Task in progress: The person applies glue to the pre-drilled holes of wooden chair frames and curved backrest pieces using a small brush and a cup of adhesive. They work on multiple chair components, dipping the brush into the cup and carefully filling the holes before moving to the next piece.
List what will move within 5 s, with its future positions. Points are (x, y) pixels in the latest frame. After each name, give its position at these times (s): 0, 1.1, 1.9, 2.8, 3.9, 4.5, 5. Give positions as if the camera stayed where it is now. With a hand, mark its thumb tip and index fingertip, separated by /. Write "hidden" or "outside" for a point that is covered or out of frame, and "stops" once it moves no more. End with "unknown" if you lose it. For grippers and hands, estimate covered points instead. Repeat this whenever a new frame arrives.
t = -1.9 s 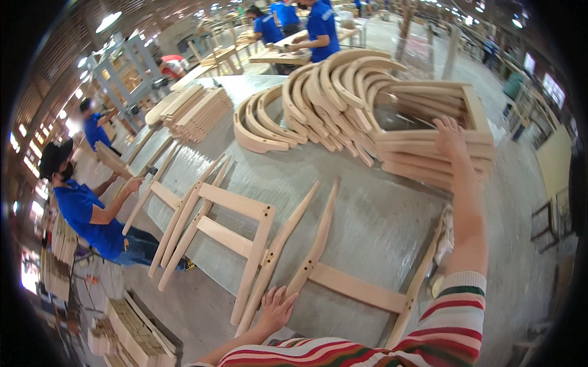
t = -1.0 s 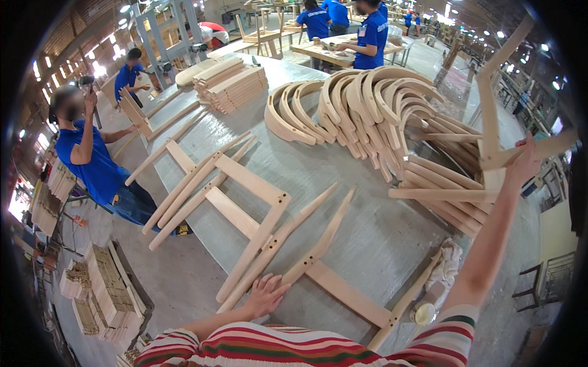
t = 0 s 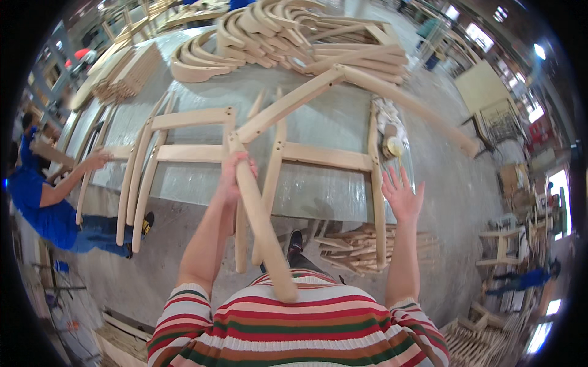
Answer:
U-shaped wooden chair front-leg frame: (289, 103) (299, 141) (318, 139) (283, 126) stops
H-shaped wooden chair back-leg frame: (327, 157) (327, 157) (324, 159) (297, 152) stops
glue cup with cardboard tab: (393, 146) (393, 146) (393, 146) (393, 146) (350, 148) (228, 197) (212, 157)
thin wooden glue brush: (401, 167) (401, 167) (401, 167) (401, 167) (406, 170) (353, 167) (270, 138)
left hand: (246, 151)/(248, 156) (261, 157)/(249, 143) (249, 169)/(237, 166) (308, 150)/(308, 141) (343, 135)/(347, 137) (216, 179)/(223, 177) (189, 146)/(194, 139)
right hand: (424, 180)/(401, 165) (389, 187)/(384, 186) (374, 207)/(379, 182) (368, 186)/(369, 178) (417, 169)/(413, 168) (363, 166)/(358, 165) (256, 136)/(256, 135)

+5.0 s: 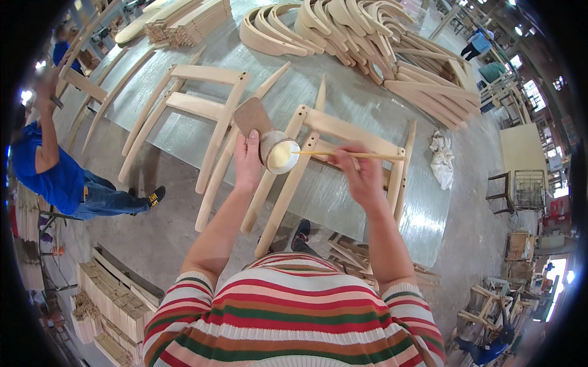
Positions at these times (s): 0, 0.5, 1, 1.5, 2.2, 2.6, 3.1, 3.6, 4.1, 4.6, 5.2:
glue cup with cardboard tab: (278, 152) (280, 140) (291, 130) (276, 141) (274, 173) (274, 174) (274, 173) (267, 167) (268, 143) (280, 145) (302, 138)
thin wooden glue brush: (347, 154) (323, 131) (337, 132) (344, 104) (316, 95) (319, 90) (318, 92) (316, 94) (325, 131) (334, 142) (348, 146)
left hand: (254, 132)/(259, 123) (249, 126)/(253, 119) (263, 118)/(268, 114) (257, 138)/(261, 138) (256, 164)/(260, 165) (256, 165)/(259, 166) (256, 165)/(260, 166) (253, 163)/(267, 158) (244, 136)/(251, 130) (255, 135)/(263, 130) (280, 130)/(285, 129)
right hand: (341, 153)/(339, 151) (327, 122)/(324, 126) (341, 126)/(342, 131) (339, 102)/(340, 104) (308, 98)/(312, 98) (310, 93)/(313, 93) (310, 93)/(313, 94) (307, 100)/(310, 99) (321, 130)/(321, 132) (340, 136)/(338, 139) (349, 140)/(349, 146)

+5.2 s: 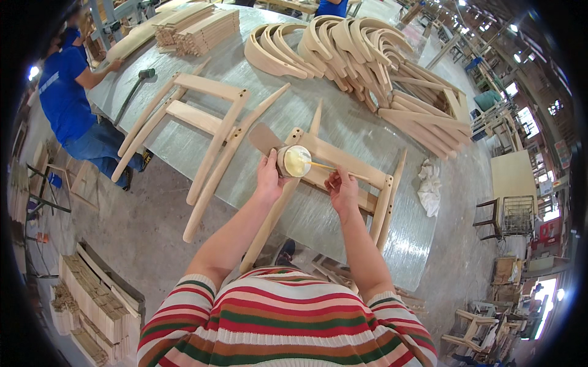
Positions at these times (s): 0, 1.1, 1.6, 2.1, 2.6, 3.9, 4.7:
glue cup with cardboard tab: (294, 161) (287, 207) (287, 206) (286, 207) (285, 207) (286, 174) (284, 216)
thin wooden glue brush: (338, 172) (326, 149) (326, 148) (320, 151) (334, 161) (331, 190) (335, 175)
left hand: (274, 150)/(279, 150) (269, 196)/(277, 195) (268, 196)/(276, 195) (268, 196)/(276, 196) (267, 195)/(275, 195) (264, 166)/(272, 162) (265, 204)/(271, 202)
right hand: (340, 166)/(339, 171) (318, 149)/(322, 149) (317, 149)/(320, 149) (310, 155)/(312, 155) (334, 156)/(333, 158) (336, 184)/(333, 188) (337, 169)/(336, 173)

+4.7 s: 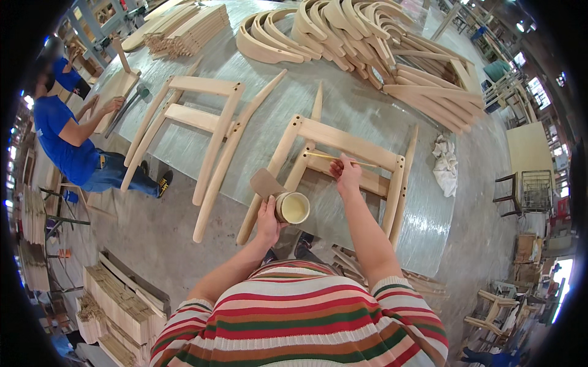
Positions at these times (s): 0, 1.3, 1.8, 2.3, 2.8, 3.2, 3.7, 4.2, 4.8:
glue cup with cardboard tab: (292, 207) (298, 176) (358, 174) (390, 170) (392, 166) (394, 168) (394, 168) (397, 168) (346, 170)
thin wooden glue brush: (342, 160) (353, 174) (408, 187) (417, 191) (425, 190) (436, 191) (431, 191) (426, 189) (429, 178)
left hand: (271, 197)/(278, 194) (277, 164)/(284, 158) (339, 159)/(344, 155) (376, 157)/(379, 156) (379, 152)/(382, 151) (381, 152)/(384, 151) (380, 152)/(384, 151) (385, 153)/(387, 153) (331, 156)/(339, 157)
right hand: (343, 153)/(343, 157) (350, 171)/(348, 173) (411, 183)/(406, 185) (426, 188)/(421, 196) (430, 189)/(429, 187) (434, 186)/(431, 188) (436, 191)/(435, 190) (432, 188)/(429, 190) (433, 177)/(433, 177)

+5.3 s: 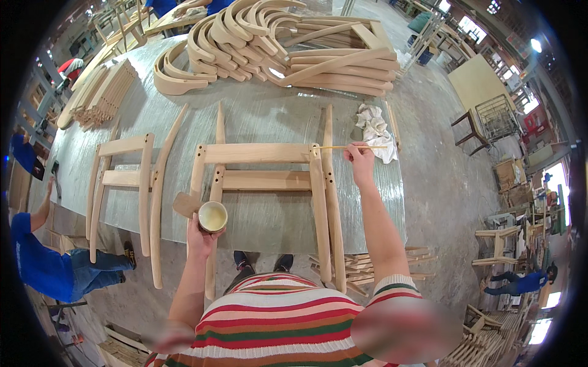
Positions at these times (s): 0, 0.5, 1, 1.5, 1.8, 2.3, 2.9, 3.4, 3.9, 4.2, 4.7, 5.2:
glue cup with cardboard tab: (212, 217) (211, 217) (212, 218) (212, 217) (211, 216) (259, 182) (303, 170) (317, 169) (262, 189) (200, 209) (201, 218) (201, 218)
thin wooden glue brush: (352, 147) (341, 135) (324, 132) (332, 133) (328, 135) (346, 155) (361, 173) (357, 177) (367, 169) (361, 168) (360, 161) (352, 162)
left hand: (194, 214)/(206, 209) (193, 214)/(207, 208) (194, 214)/(205, 208) (194, 213)/(208, 208) (195, 213)/(206, 208) (236, 171)/(241, 166) (277, 158)/(283, 156) (296, 160)/(302, 158) (241, 180)/(248, 179) (182, 209)/(191, 203) (184, 219)/(191, 214) (185, 219)/(191, 213)
right hand: (349, 145)/(351, 145) (336, 133)/(338, 133) (321, 136)/(322, 135) (326, 136)/(329, 136) (322, 140)/(325, 140) (335, 156)/(337, 155) (363, 168)/(360, 170) (363, 172)/(361, 176) (367, 164)/(366, 165) (356, 165)/(358, 167) (354, 160)/(356, 162) (352, 157)/(354, 158)

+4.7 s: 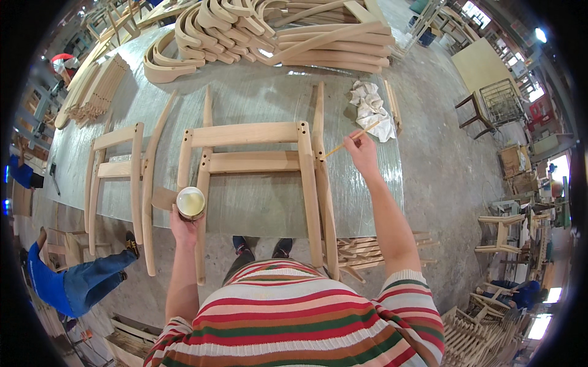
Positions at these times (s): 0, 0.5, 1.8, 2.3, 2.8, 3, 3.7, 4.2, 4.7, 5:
U-shaped wooden chair front-leg frame: (245, 134) (245, 134) (245, 134) (245, 134) (245, 134) (245, 134) (243, 134) (190, 143) (137, 152) (129, 153)
H-shaped wooden chair back-leg frame: (260, 161) (260, 161) (260, 161) (260, 161) (260, 161) (260, 161) (251, 163) (197, 173) (139, 177) (132, 177)
U-shaped wooden chair front-leg frame: (116, 137) (116, 137) (116, 137) (116, 137) (116, 137) (116, 137) (113, 140) (105, 146) (76, 154) (78, 151)
H-shaped wooden chair back-leg frame: (116, 170) (116, 170) (116, 170) (116, 170) (116, 170) (116, 170) (117, 172) (107, 178) (77, 180) (78, 176)
glue cup with cardboard tab: (190, 203) (191, 202) (189, 203) (266, 143) (375, 139) stops
thin wooden glue brush: (352, 139) (344, 139) (336, 139) (383, 164) (384, 208) (385, 179) (362, 174) hidden hidden hidden
left hand: (174, 204)/(182, 199) (175, 205)/(181, 198) (174, 205)/(181, 199) (241, 139)/(252, 138) (368, 123)/(367, 127) (354, 132)/(353, 132) (160, 243)/(146, 230) (136, 253)/(122, 237) (96, 232)/(86, 220) (93, 221)/(80, 210)
right hand: (346, 137)/(349, 140) (344, 134)/(347, 136) (329, 144)/(333, 144) (380, 169)/(377, 164) (390, 231)/(388, 224) (393, 204)/(390, 196) (323, 205)/(334, 184) (270, 212)/(278, 189) (194, 210)/(202, 181) (184, 220)/(188, 201)

